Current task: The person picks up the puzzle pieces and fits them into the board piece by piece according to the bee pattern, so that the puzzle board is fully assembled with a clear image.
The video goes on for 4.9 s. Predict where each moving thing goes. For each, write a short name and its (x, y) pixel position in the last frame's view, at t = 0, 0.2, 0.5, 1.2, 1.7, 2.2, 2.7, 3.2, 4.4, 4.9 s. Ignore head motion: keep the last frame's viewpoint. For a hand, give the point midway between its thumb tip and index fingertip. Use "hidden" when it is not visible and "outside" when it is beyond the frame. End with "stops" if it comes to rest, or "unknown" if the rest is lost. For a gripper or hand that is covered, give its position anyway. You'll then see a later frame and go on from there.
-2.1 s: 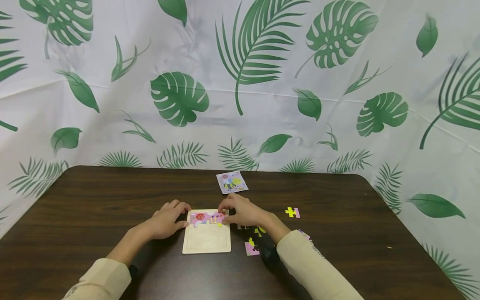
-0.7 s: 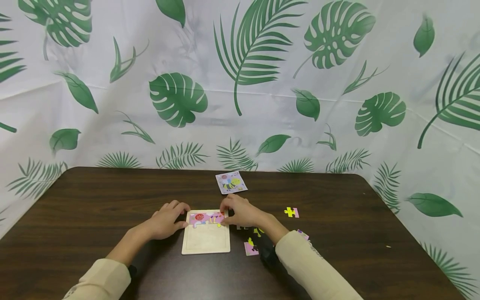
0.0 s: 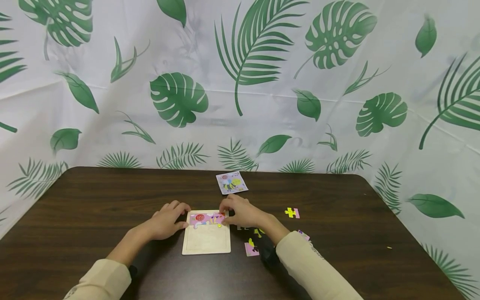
right hand: (224, 219) (224, 220) (224, 220) (224, 219) (223, 219) (222, 219) (223, 219) (224, 219) (237, 216) (246, 222)

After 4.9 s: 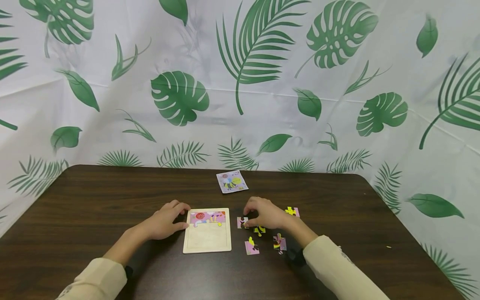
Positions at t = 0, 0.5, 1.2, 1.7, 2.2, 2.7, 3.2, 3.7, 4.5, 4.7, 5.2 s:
pink edge puzzle piece with pale wing and bee tail: (243, 223) (243, 222) (244, 222) (244, 220) (231, 217) (210, 224) (200, 226) (197, 227) stops
right hand: (246, 221) (247, 223) (248, 224) (248, 222) (237, 218) (216, 225) (206, 228) (201, 230) stops

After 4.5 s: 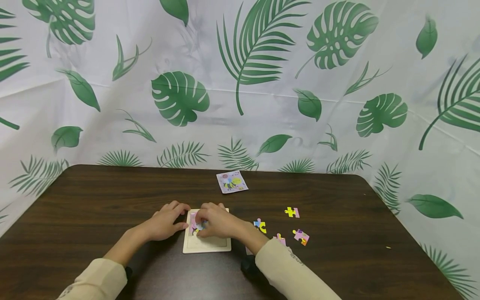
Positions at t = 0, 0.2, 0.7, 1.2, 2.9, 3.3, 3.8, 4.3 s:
right hand: (200, 231) (201, 231) (201, 231) (202, 226) (265, 226) stops

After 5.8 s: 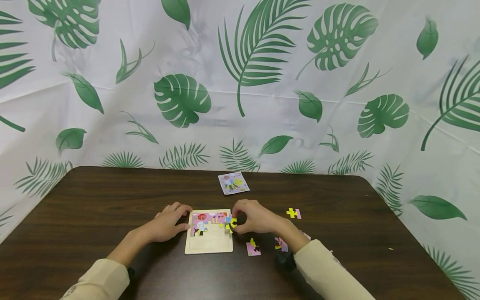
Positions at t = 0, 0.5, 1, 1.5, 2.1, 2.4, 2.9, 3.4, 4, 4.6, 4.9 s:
center puzzle piece with blue wing and yellow-black stripes: (230, 223) (212, 228) stops
right hand: (236, 224) (219, 229) (216, 230) (216, 231) (214, 230) (213, 230) (213, 230) (214, 231) (231, 222) (268, 214) (281, 213)

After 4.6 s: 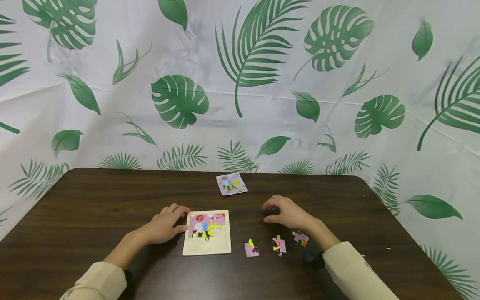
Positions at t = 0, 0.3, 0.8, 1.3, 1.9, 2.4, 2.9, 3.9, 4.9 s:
yellow and pink puzzle piece with bee face: (291, 213) (291, 213) (291, 213) (291, 214) (291, 214) (290, 214) (278, 211) (235, 223) (218, 229)
right hand: (266, 215) (280, 213) (294, 213) (297, 214) (298, 215) (297, 215) (285, 212) (242, 223) (226, 231)

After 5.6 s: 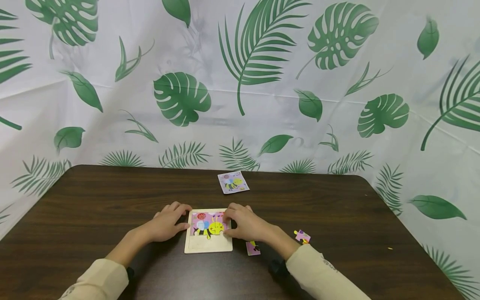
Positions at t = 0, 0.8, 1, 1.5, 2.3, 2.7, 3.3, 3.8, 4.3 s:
right hand: (226, 230) (222, 231) (222, 231) (228, 229) (247, 235) (256, 245) stops

